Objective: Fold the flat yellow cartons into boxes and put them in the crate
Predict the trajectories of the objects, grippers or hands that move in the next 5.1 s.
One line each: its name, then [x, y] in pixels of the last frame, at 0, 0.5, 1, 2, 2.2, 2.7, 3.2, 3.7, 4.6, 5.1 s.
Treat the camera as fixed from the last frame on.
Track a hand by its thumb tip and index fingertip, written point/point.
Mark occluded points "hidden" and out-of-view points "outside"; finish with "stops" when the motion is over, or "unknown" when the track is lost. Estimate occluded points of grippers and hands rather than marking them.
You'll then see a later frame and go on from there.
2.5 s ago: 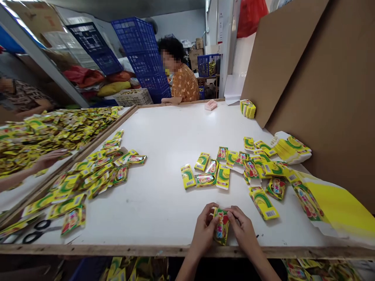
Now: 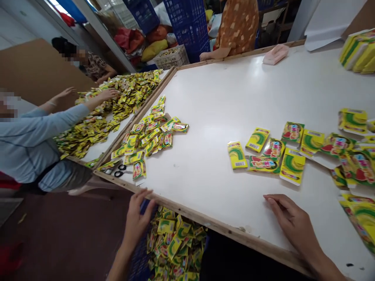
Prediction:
yellow carton: hidden hidden hidden [204, 108] [204, 108] [204, 108] [224, 106] [229, 114] [316, 247] [313, 243]
bunch of yellow cartons: hidden hidden [160, 116] [180, 115] [183, 115] [234, 136] [229, 138] stops
left hand: [153, 199]/[152, 191] [132, 132]/[128, 129] unknown
right hand: [269, 201]/[264, 198] [247, 193]/[245, 191] [248, 194]/[246, 191] [273, 171]/[270, 173] [272, 171]/[270, 174] [302, 176]/[295, 177] [291, 168]/[283, 170] [309, 181]/[297, 176] [321, 224]/[312, 210] [313, 220]/[305, 214]

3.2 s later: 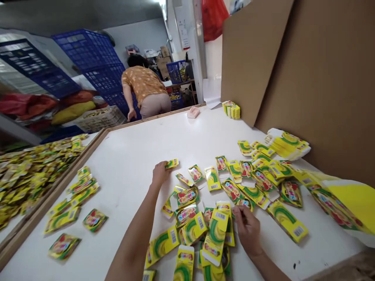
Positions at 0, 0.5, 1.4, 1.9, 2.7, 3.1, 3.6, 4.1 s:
yellow carton: [172, 164] [173, 181] outside outside outside hidden hidden hidden
yellow carton: [216, 234] [216, 234] [216, 234] [216, 234] [216, 234] [216, 232] [243, 237] [263, 271]
left hand: [172, 168]/[170, 161] [177, 189]/[170, 179] [271, 275]/[258, 249] [266, 265]/[261, 254] outside/[258, 277] outside outside/[232, 273] [273, 280]/[256, 255]
right hand: [236, 209]/[233, 212] [247, 221]/[241, 219] [272, 259]/[263, 246] [267, 259]/[262, 254] [267, 259]/[258, 256] [231, 238]/[216, 236] [257, 267]/[245, 245] [272, 264]/[261, 251]

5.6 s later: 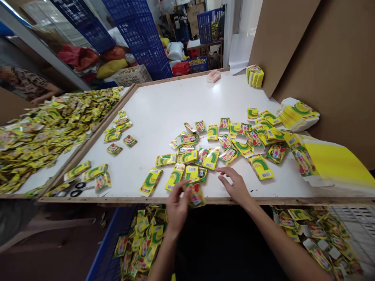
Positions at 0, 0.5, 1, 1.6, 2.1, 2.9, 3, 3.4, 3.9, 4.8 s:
yellow carton: [191, 174] [188, 183] [227, 185] [232, 186] [234, 187] [174, 199] [153, 209] hidden hidden hidden
yellow carton: hidden hidden hidden hidden hidden [216, 181] [216, 182] [217, 178] [222, 186] [222, 186]
left hand: [191, 190]/[191, 183] [177, 196]/[172, 185] [221, 182]/[218, 173] [225, 177]/[226, 173] [225, 175]/[225, 174] [166, 189]/[164, 184] [147, 200]/[144, 193] [212, 186]/[204, 178] [219, 181]/[219, 176] [220, 174]/[219, 173]
right hand: [219, 177]/[212, 171] [194, 182]/[191, 179] [228, 175]/[225, 174] [230, 175]/[227, 175] [229, 173]/[228, 174] [224, 182]/[220, 172] [218, 187]/[214, 174] [215, 183]/[221, 171] [226, 178]/[222, 176] [224, 173]/[222, 173]

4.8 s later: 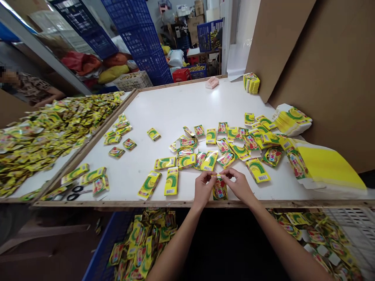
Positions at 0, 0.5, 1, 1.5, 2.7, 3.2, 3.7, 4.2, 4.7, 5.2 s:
yellow carton: [226, 159] [226, 159] [225, 160] [230, 185] [232, 189] [232, 189] [171, 204] hidden hidden hidden
yellow carton: [257, 170] [257, 170] [257, 170] [257, 170] [257, 170] [257, 170] [255, 168] [217, 182] [221, 187] [220, 189]
left hand: [218, 177]/[217, 175] [220, 183]/[218, 179] [153, 211]/[149, 202] [224, 182]/[218, 172] [230, 180]/[231, 178] [231, 181]/[232, 179] [169, 193]/[168, 188] [217, 181]/[211, 172] [220, 184]/[218, 179] [219, 180]/[218, 175]
right hand: [222, 176]/[220, 176] [223, 182]/[220, 178] [228, 166]/[217, 159] [226, 177]/[229, 171] [235, 179]/[232, 177] [237, 179]/[234, 179] [249, 174]/[257, 163] [223, 183]/[219, 179] [228, 179]/[225, 174] [225, 179]/[222, 175]

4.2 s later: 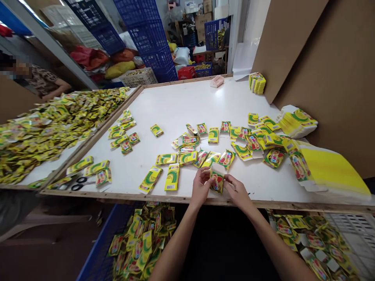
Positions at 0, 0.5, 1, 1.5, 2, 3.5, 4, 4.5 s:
yellow carton: [217, 180] [221, 185] [220, 186] [220, 186] [187, 192] hidden hidden hidden
yellow carton: [227, 158] [227, 158] [227, 158] [227, 158] [226, 158] [216, 192] [216, 191] [220, 187]
left hand: [217, 178]/[211, 169] [220, 181]/[218, 177] [219, 178]/[219, 173] [220, 175]/[220, 174] [184, 183]/[187, 181] [225, 183]/[223, 172] [225, 179]/[226, 177] [226, 179]/[228, 177]
right hand: [223, 181]/[220, 177] [228, 178]/[226, 173] [225, 177]/[222, 173] [225, 174]/[223, 174] [231, 170]/[222, 164] [231, 180]/[230, 172] [229, 178]/[228, 177] [230, 178]/[229, 178]

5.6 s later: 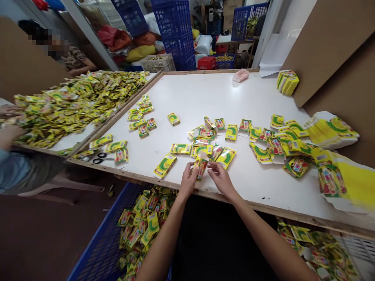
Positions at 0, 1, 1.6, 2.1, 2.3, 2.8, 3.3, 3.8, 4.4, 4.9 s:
yellow carton: [200, 167] [223, 182] [222, 182] hidden hidden hidden hidden hidden hidden hidden
yellow carton: [165, 166] [165, 166] [165, 166] [167, 165] [170, 162] [223, 176] [222, 181] [223, 183] [222, 182] hidden
left hand: [202, 168]/[200, 164] [222, 173]/[222, 171] [223, 174]/[223, 172] [166, 175]/[158, 163] [172, 169]/[168, 159] [222, 175]/[214, 160] [223, 178]/[220, 169] [223, 174]/[223, 171] [224, 175]/[225, 172] [171, 182]/[170, 178]
right hand: [209, 170]/[209, 165] [227, 174]/[224, 172] [229, 176]/[225, 173] [229, 175]/[225, 174] [230, 177]/[225, 174] [225, 178]/[228, 167] [229, 174]/[225, 172] [227, 174]/[224, 173] [228, 174]/[225, 174] [230, 153]/[233, 148]

